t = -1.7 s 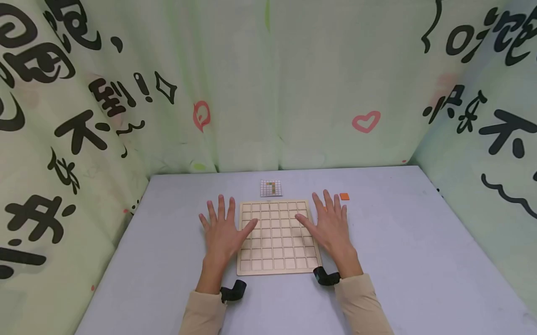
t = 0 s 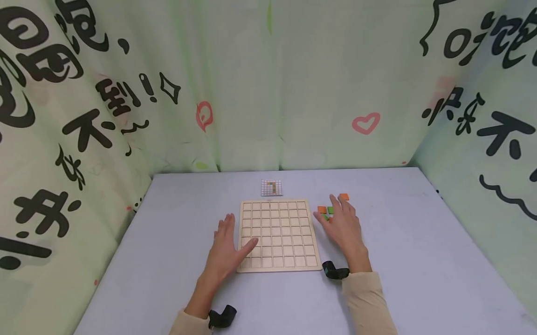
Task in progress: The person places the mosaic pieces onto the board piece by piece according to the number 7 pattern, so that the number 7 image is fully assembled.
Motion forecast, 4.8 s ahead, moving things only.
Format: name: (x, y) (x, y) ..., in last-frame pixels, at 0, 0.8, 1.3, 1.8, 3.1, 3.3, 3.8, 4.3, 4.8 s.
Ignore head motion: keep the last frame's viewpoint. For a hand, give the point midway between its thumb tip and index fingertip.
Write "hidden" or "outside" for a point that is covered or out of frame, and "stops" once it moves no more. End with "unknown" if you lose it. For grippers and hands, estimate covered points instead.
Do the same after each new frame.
left hand: (252, 225) (255, 235) (257, 240) (259, 245) (260, 246) unknown
right hand: (330, 203) (333, 206) (334, 208) (334, 208) (339, 217) stops

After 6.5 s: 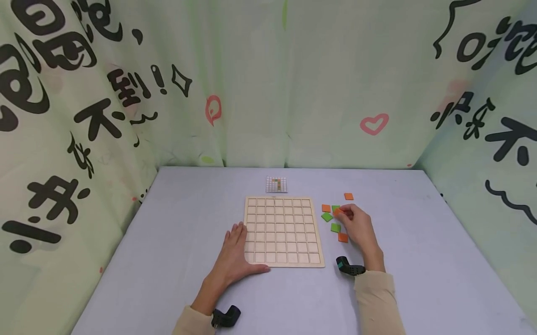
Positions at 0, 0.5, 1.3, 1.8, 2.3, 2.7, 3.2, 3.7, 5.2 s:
orange square mosaic tile: (338, 213) (331, 209) (314, 207) (302, 203) (296, 204) (289, 204) (280, 206) (275, 208) (270, 210)
right hand: (345, 210) (339, 208) (321, 205) (310, 201) (304, 201) (297, 201) (289, 204) (283, 205) (278, 207)

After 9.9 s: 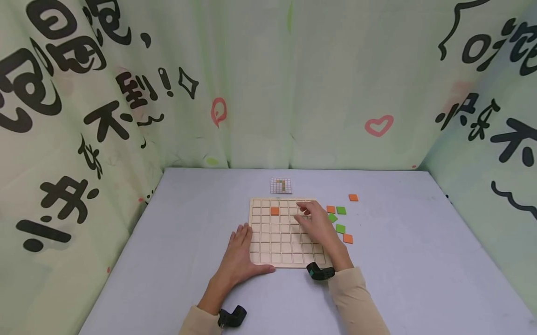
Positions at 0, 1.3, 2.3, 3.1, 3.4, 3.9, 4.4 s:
right hand: (302, 208) (323, 206) (334, 208) (338, 212) stops

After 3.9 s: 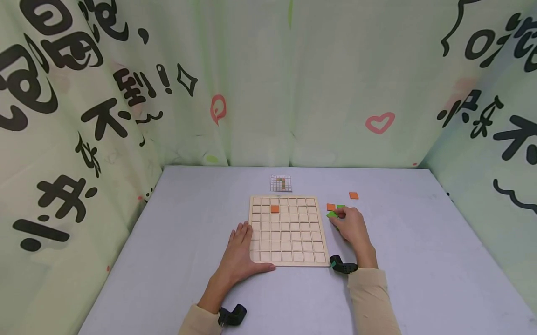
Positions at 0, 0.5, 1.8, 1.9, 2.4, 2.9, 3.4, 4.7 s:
green square mosaic tile: (331, 215) (331, 215) (324, 209) (322, 209) (316, 207) (311, 206) (304, 206) (290, 208)
right hand: (339, 214) (338, 214) (333, 208) (331, 207) (324, 206) (319, 205) (312, 205) (298, 205)

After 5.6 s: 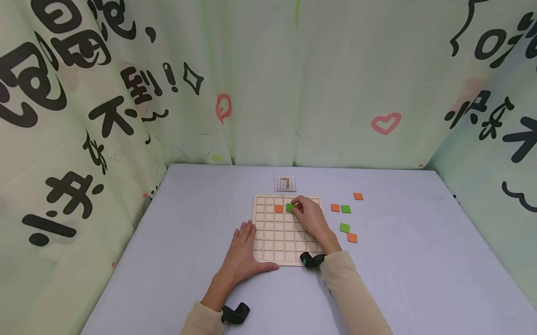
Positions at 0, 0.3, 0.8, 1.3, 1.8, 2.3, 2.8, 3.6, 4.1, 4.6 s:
right hand: (298, 205) (297, 205) (296, 206) (295, 207) (295, 207) (295, 207) (298, 209) (302, 207) (309, 205) (318, 203)

